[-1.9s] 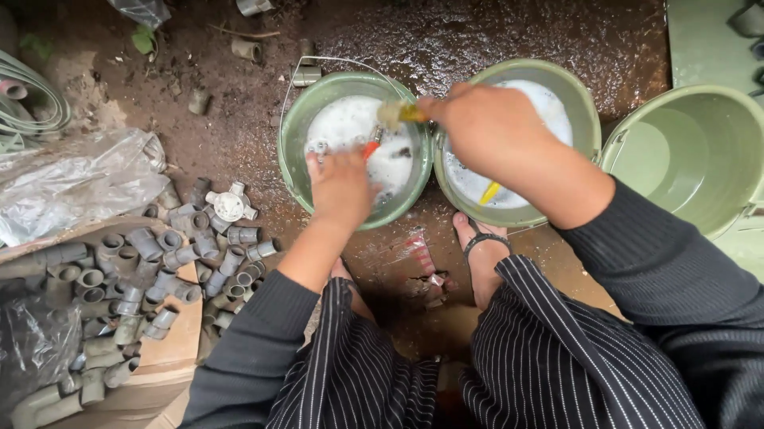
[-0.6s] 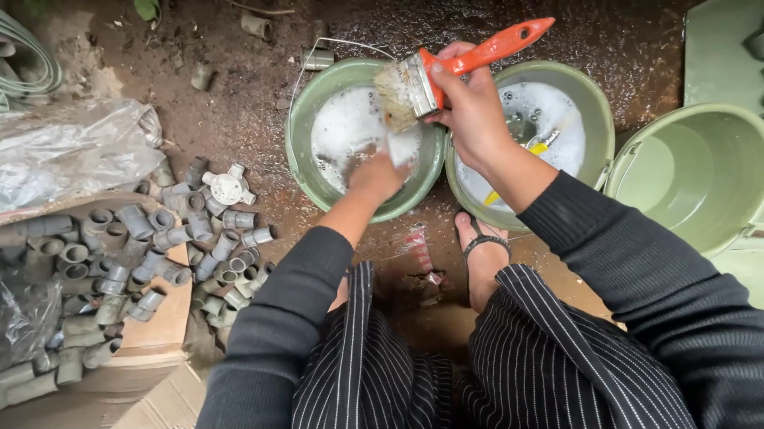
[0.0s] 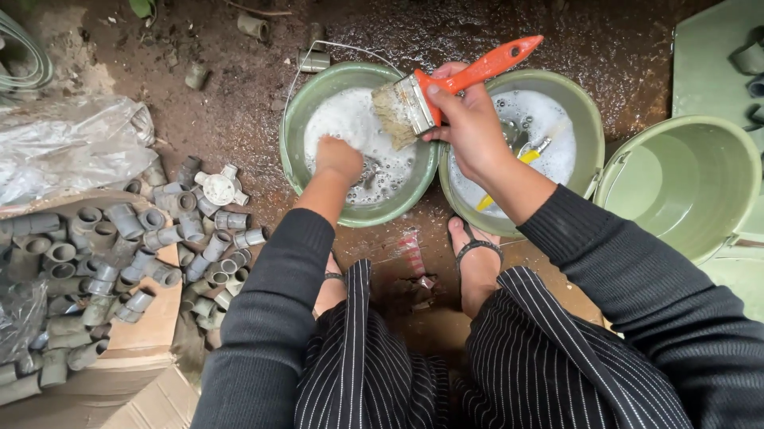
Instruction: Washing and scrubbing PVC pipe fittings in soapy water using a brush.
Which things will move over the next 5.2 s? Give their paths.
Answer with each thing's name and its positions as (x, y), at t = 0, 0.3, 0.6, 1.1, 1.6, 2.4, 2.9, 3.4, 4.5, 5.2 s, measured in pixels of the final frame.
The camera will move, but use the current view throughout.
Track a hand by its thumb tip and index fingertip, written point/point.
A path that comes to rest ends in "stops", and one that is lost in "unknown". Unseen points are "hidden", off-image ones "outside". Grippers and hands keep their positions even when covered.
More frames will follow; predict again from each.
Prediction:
wide orange-handled paintbrush: (454, 83) (461, 81) (427, 119) (395, 170) (402, 185) (407, 174) (401, 187) (416, 152) (416, 131) (386, 210)
grey PVC elbow fitting: hidden hidden (363, 152) (345, 148) (329, 167) (345, 172) (342, 166) (333, 151) (344, 170) (339, 177)
left hand: (345, 166)/(344, 170) (331, 159)/(357, 139) (355, 142)/(361, 123) (318, 144)/(346, 126) (308, 141)/(345, 146) (335, 163)/(345, 139) (315, 158)/(323, 138) (330, 150)/(355, 139) (330, 151)/(341, 149) (317, 158)/(343, 169)
right hand: (428, 89)/(437, 79) (438, 84)/(447, 74) (407, 122)/(418, 109) (369, 176)/(366, 160) (394, 189)/(378, 184) (375, 179)/(378, 160) (361, 201)/(367, 173) (386, 157)/(396, 133) (380, 135)/(385, 107) (365, 215)/(355, 200)

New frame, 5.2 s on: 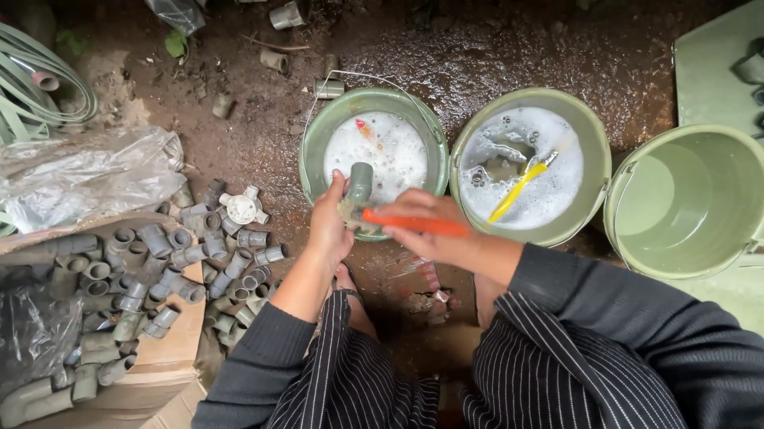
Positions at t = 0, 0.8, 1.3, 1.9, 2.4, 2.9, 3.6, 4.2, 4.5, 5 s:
wide orange-handled paintbrush: (403, 220) (371, 218) (376, 171) stops
narrow wooden brush with red tip: (368, 132) (372, 130) (436, 119) (504, 94) (493, 102) (414, 187) (428, 145) (425, 166) (423, 181) (430, 167)
grey PVC elbow fitting: (358, 191) (369, 253) (448, 262) hidden hidden (392, 187) (370, 191) (358, 194) (354, 194) (360, 184)
left hand: (337, 174)/(362, 184) (346, 191)/(370, 191) (415, 268)/(419, 281) (449, 300)/(456, 254) (440, 303)/(444, 278) (387, 193)/(385, 189) (368, 212)/(363, 191) (361, 209)/(353, 199) (358, 210)/(348, 201) (360, 199)/(356, 200)
right hand: (384, 225)/(375, 211) (381, 148)/(361, 142) (435, 127)/(465, 109) (454, 131)/(459, 103) (457, 137)/(459, 102) (417, 183)/(419, 186) (417, 147)/(417, 143) (423, 170)/(419, 167) (420, 187)/(414, 182) (420, 173)/(414, 174)

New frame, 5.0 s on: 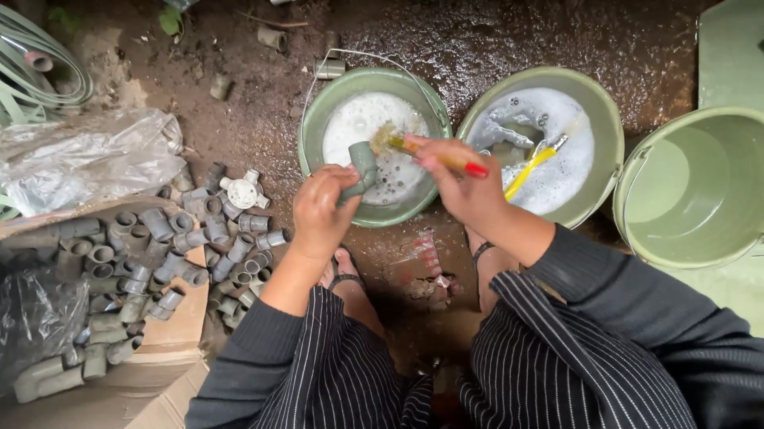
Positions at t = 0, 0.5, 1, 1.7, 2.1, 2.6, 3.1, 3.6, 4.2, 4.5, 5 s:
narrow wooden brush with red tip: (430, 154) (412, 188) (435, 146) (429, 192) (413, 172) (430, 141) (425, 132) (428, 144) (448, 167) (418, 226) (438, 146)
grey PVC elbow fitting: (361, 170) (352, 171) (353, 162) (364, 185) (350, 190) (363, 191) (346, 193) (346, 181) (349, 165) (365, 169) (346, 151)
left hand: (360, 186)/(355, 187) (357, 192)/(349, 181) (357, 179)/(334, 164) (355, 174)/(376, 162) (345, 173)/(375, 192) (354, 181)/(380, 168) (338, 174)/(362, 199) (337, 172)/(354, 161) (341, 166)/(357, 160) (367, 170)/(375, 158) (357, 159)/(338, 137)
right hand: (421, 159)/(415, 160) (421, 194)/(412, 203) (441, 139)/(428, 141) (463, 204)/(410, 201) (401, 188)/(392, 182) (423, 149)/(414, 145) (438, 124)/(429, 123) (431, 146)/(421, 140) (440, 177)/(430, 171) (421, 217)/(397, 222) (421, 151)/(418, 140)

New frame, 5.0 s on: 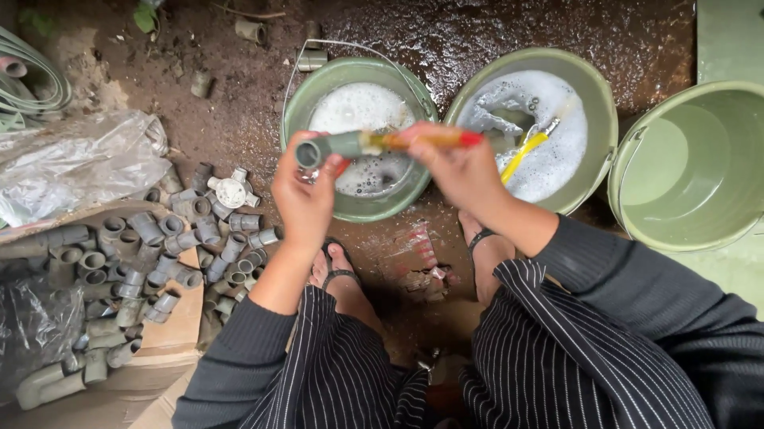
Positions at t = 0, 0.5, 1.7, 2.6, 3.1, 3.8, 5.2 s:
narrow wooden brush with red tip: (421, 141) (434, 142) (448, 165) (405, 184) (399, 187) stops
yellow-handled paintbrush: (529, 148) (529, 148) (529, 148) (529, 148) (529, 148) (611, 158) (542, 157)
grey PVC elbow fitting: (328, 148) (339, 160) (390, 168) (335, 158) hidden hidden hidden
left hand: (340, 156)/(318, 134) (346, 167)/(332, 145) (383, 183)/(388, 161) (341, 161)/(337, 139) (358, 169)/(368, 136) (535, 126)/(540, 131) (505, 166)/(494, 151)
right hand: (404, 147)/(400, 134) (427, 146)/(416, 142) (438, 176)/(428, 159) (411, 196)/(391, 190) (454, 175)/(427, 166) (568, 155)/(571, 134) (547, 149)/(548, 135)

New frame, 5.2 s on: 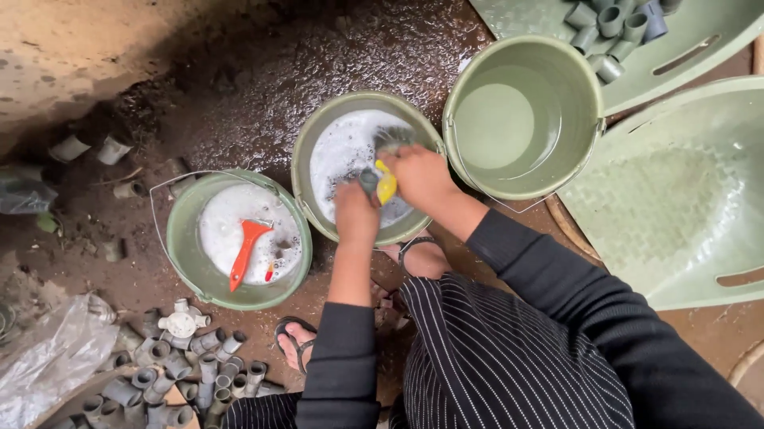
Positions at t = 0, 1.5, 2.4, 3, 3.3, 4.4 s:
yellow-handled paintbrush: (386, 181) (429, 224) (423, 176) (430, 159) (438, 158) (459, 141)
grey PVC elbow fitting: (368, 181) (521, 148) stops
grey-green PVC fitting: hidden hidden (374, 174) (365, 178) (377, 181) (503, 111)
left hand: (377, 194)/(364, 186) (390, 179)/(369, 148) (349, 158)/(363, 152) (354, 161)/(375, 160) (352, 160)/(381, 168) (388, 163)/(381, 139)
right hand: (390, 171)/(385, 160) (410, 227)/(407, 205) (388, 180)/(395, 160) (392, 169)/(394, 149) (403, 159)/(406, 142) (430, 143)/(432, 119)

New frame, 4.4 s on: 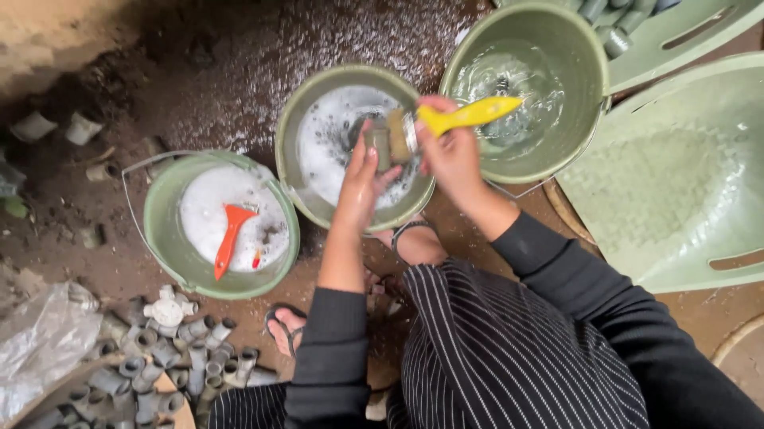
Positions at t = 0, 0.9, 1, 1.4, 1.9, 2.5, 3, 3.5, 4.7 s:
yellow-handled paintbrush: (451, 120) (399, 193) (397, 202) (412, 181) (499, 146) (458, 139) (410, 178) (464, 125) (437, 202)
grey-green PVC fitting: (378, 145) (346, 199) (345, 203) (355, 188) hidden hidden (518, 103) stops
grey PVC pipe fitting: hidden hidden hidden hidden hidden hidden (345, 171) (388, 166) (359, 182)
left hand: (375, 146)/(367, 120) (304, 171)/(335, 195) (317, 164)/(345, 191) (316, 168)/(347, 176) (381, 168)/(360, 137) (354, 159)/(361, 153) (308, 157)/(336, 149) (425, 188)/(413, 165) (347, 171)/(341, 160)
right hand: (420, 122)/(422, 96) (372, 216)/(361, 196) (373, 211)/(362, 202) (391, 165)/(394, 152) (451, 134)/(461, 110) (429, 142)/(430, 115) (366, 182)/(360, 159) (428, 130)/(432, 100) (410, 210)/(404, 177)

